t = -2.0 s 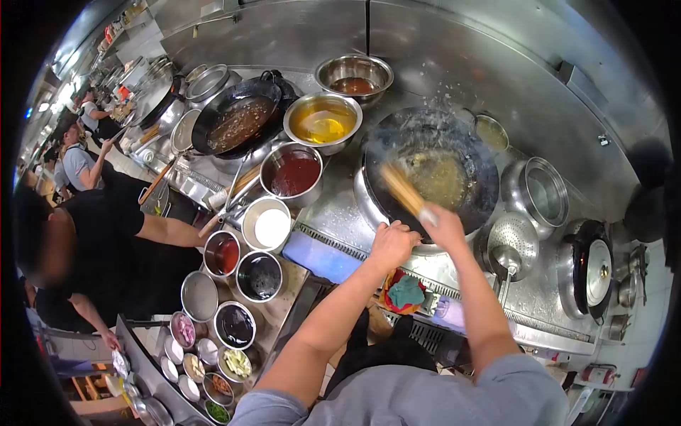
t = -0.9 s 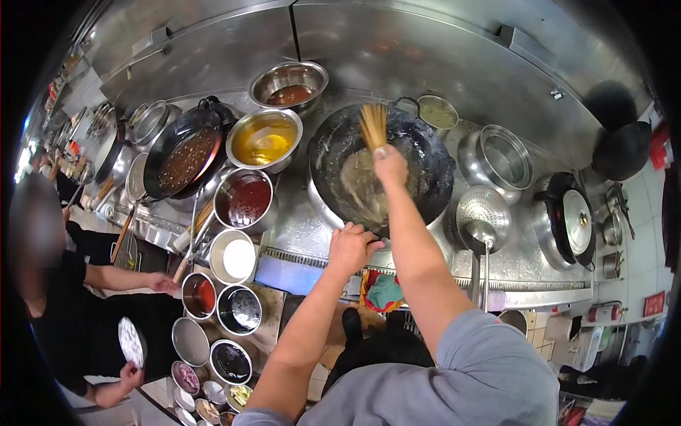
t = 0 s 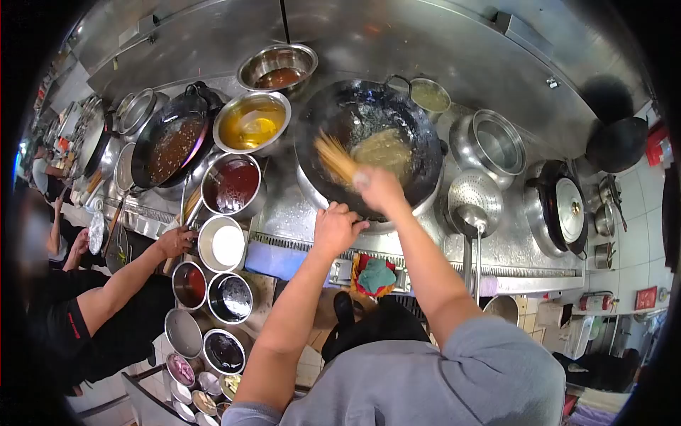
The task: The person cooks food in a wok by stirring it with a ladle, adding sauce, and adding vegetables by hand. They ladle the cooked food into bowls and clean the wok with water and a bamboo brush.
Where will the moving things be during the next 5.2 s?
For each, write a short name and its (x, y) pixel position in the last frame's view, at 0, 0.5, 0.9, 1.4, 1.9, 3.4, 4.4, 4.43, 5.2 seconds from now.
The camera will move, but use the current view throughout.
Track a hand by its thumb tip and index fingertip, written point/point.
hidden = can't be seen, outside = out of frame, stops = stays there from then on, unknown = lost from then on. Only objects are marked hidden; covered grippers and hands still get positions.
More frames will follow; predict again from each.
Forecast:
black wok: (368, 149) (364, 150) (365, 151) (378, 159) (394, 162) (397, 159) (389, 158) (388, 158) (394, 156)
bamboo wok brush: (340, 163) (410, 150) (419, 156) (406, 170) (462, 207) (439, 255) stops
long-handled steel ladle: (478, 256) (478, 256) (478, 256) (478, 256) (478, 256) (477, 266) (544, 201) (544, 203) (531, 175)
left hand: (365, 226)/(356, 222) (367, 225)/(355, 222) (359, 212)/(352, 220) (328, 193)/(329, 202) (353, 188)/(354, 202) (357, 214)/(351, 217) (394, 228)/(387, 225) (394, 228)/(387, 225) (329, 294)/(329, 287)
right hand: (357, 177)/(360, 166) (429, 153)/(431, 149) (432, 167)/(433, 162) (433, 212)/(437, 188) (476, 255)/(488, 232) (472, 315)/(484, 305) (553, 202)/(546, 194) (555, 208)/(543, 198) (517, 205)/(525, 192)

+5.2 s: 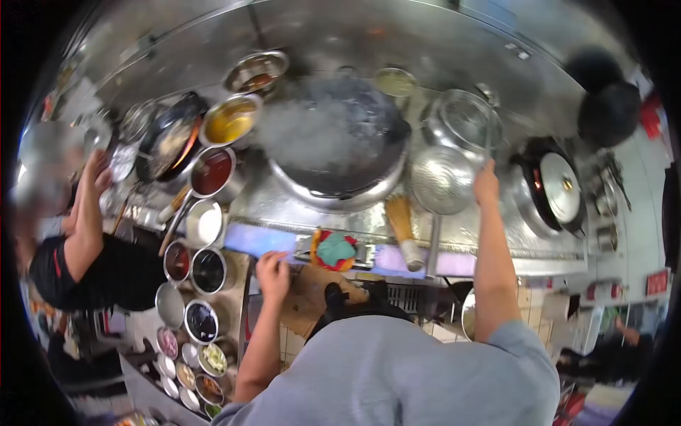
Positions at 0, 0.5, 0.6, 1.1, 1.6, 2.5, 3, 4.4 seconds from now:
black wok: (338, 133) (335, 139) (335, 139) (332, 137) (328, 139) (321, 138) stops
bamboo wok brush: (403, 231) (403, 231) (403, 231) (403, 231) (403, 231) (331, 121) (332, 146) (305, 113)
long-handled steel ladle: (490, 138) (484, 139) (478, 142) (431, 178) (442, 238) (380, 266) stops
left hand: (284, 262)/(284, 256) (332, 199)/(331, 196) (335, 197)/(332, 195) (336, 197)/(334, 197) (338, 199)/(329, 199) (336, 201)/(332, 199) (338, 201)/(330, 199) (330, 199)/(325, 199)
right hand: (483, 174)/(493, 160) (508, 145)/(507, 139) (508, 155)/(478, 145) (458, 221)/(448, 208) (440, 274)/(450, 259) (337, 130)/(341, 122) (346, 155)/(348, 148) (312, 125)/(315, 119)

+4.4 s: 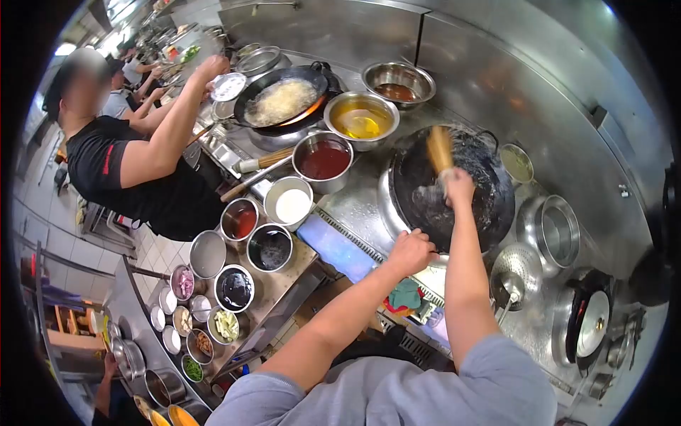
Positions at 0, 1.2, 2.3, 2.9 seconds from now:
black wok: (452, 189) (479, 204) (460, 197) (464, 197)
bamboo wok brush: (442, 155) (511, 250) (562, 114) (580, 214)
left hand: (436, 256)/(429, 252) (434, 215)/(430, 227) (412, 222)/(413, 236) (409, 233)/(413, 244)
right hand: (447, 174)/(451, 169) (510, 288)/(520, 272) (554, 143)/(571, 132) (559, 239)/(576, 236)

